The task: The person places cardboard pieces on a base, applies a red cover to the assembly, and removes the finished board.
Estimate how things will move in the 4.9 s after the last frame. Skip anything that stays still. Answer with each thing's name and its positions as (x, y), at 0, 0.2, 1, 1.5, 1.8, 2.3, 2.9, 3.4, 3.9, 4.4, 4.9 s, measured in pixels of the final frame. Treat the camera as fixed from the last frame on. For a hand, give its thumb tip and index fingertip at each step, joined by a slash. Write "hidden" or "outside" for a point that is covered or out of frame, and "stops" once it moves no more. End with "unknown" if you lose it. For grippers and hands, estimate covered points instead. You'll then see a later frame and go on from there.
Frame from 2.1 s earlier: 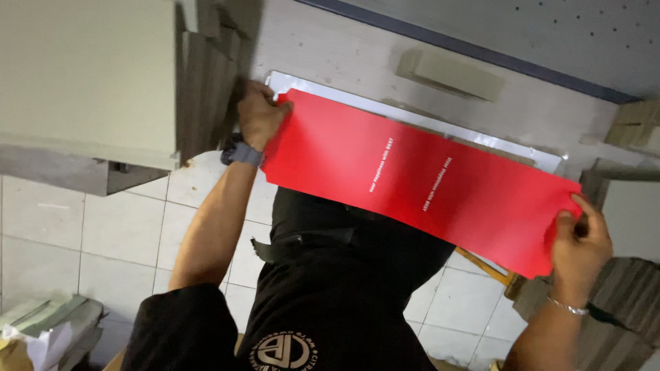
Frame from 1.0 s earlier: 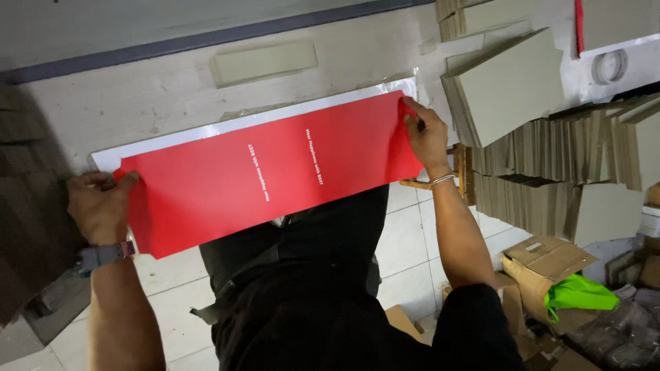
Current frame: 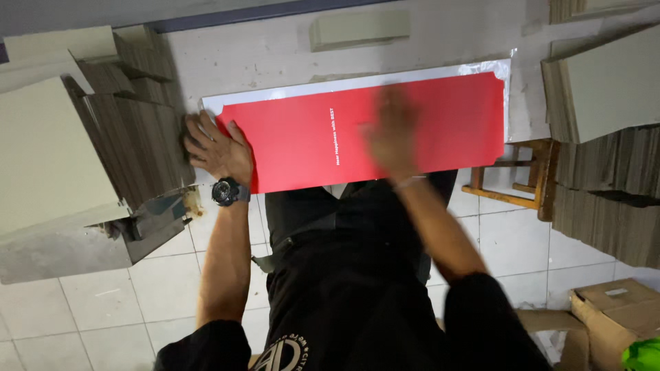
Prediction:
red cover sheet with white back: (361, 134) (361, 134) (361, 134) (361, 134) (358, 123) outside outside stops
narrow grey cardboard strip: hidden hidden hidden hidden hidden hidden (364, 10) (430, 118) (375, 139) (375, 137) (373, 128)
narrow grey cardboard strip: hidden hidden hidden hidden hidden hidden hidden (365, 9) (347, 136) (350, 137) (352, 131)
left hand: (229, 122)/(201, 113) (231, 121)/(204, 112) (235, 126)/(198, 108) (263, 183)/(272, 163) (223, 167)/(237, 148) outside (313, 21)/outside (346, 32)/(334, 3) (356, 156)/(332, 152) (360, 141)/(349, 100) (361, 138)/(348, 94)
right hand: (361, 125)/(377, 91) (458, 111)/(491, 85) (322, 136)/(341, 97) (458, 158)/(452, 140) (515, 131)/(506, 118) outside (399, 30)/outside (430, 140)/(430, 135) (388, 158)/(385, 161) (372, 137)/(376, 109) (369, 127)/(373, 98)

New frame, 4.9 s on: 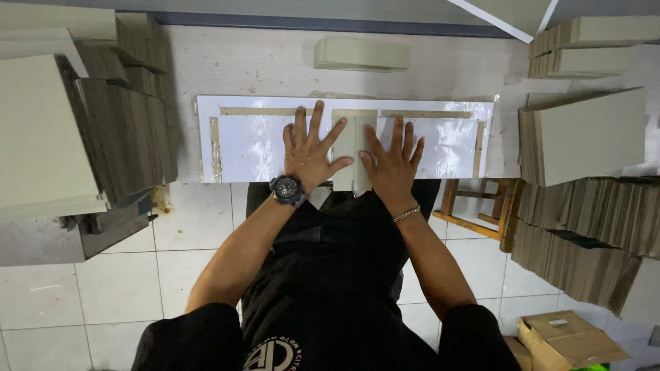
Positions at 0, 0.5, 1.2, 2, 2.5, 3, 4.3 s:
red cover sheet with white back: (505, 14) (505, 14) outside (554, 6) (554, 6) hidden hidden
large grey cardboard panel: (593, 135) (593, 135) (593, 135) (593, 135) (586, 136) (645, 160) (429, 154)
left hand: (351, 161)/(344, 118) (339, 157)/(328, 116) (320, 184)/(304, 149) (111, 217)/(99, 237) unknown
right hand: (360, 151)/(367, 125) (460, 49)/(477, 18) outside (537, 141)/(606, 115) (557, 190)/(567, 163) outside (434, 176)/(450, 172)

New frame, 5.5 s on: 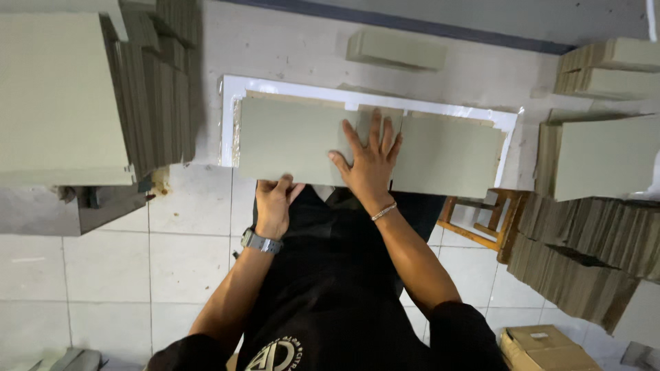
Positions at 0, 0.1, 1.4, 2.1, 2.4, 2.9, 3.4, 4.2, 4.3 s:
red cover sheet with white back: hidden hidden hidden hidden (521, 160) (382, 174) (374, 163) (369, 159) (372, 155)
left hand: (293, 178)/(285, 175) (292, 178)/(284, 175) (337, 151)/(336, 122) (372, 114)/(334, 88) (352, 129)/(339, 114) (242, 136)/(247, 114) (240, 131)/(244, 107) stops
right hand: (329, 152)/(345, 122) (339, 144)/(356, 111) unknown

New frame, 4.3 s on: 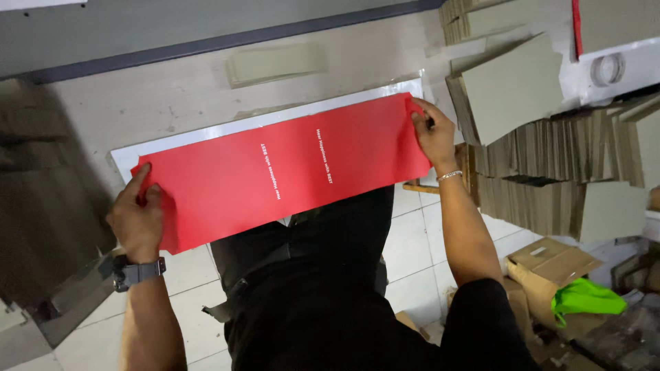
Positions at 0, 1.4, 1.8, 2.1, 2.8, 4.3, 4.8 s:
red cover sheet with white back: (293, 165) (294, 164) (294, 164) (294, 164) (294, 164) outside outside
left hand: (150, 189)/(145, 166) (167, 177)/(147, 161) (168, 176)/(146, 162) (167, 178)/(147, 163) (236, 227)/(195, 194) unknown
right hand: (415, 114)/(412, 100) (230, 174)/(233, 140) (337, 132)/(359, 104) (255, 161)/(267, 122) (337, 195)/(356, 146) outside outside

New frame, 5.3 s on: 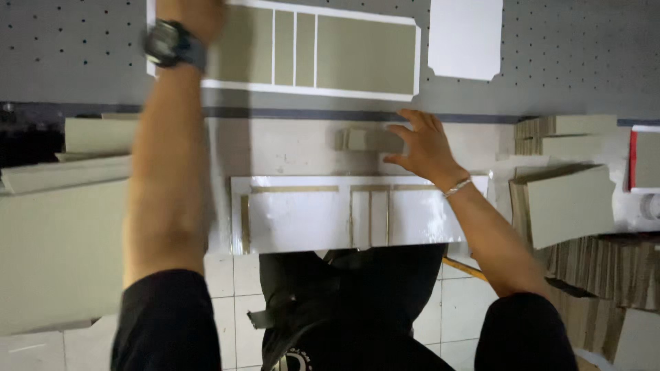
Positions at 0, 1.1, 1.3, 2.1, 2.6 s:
narrow grey cardboard strip: hidden (405, 225) (384, 233) (383, 234) (389, 228)
narrow grey cardboard strip: hidden (373, 174) (356, 226) (362, 231) (373, 228)
right hand: (386, 156)/(391, 127) (398, 242)/(414, 225) (377, 246)/(387, 232) (378, 234)/(381, 212) (399, 227)/(411, 203)

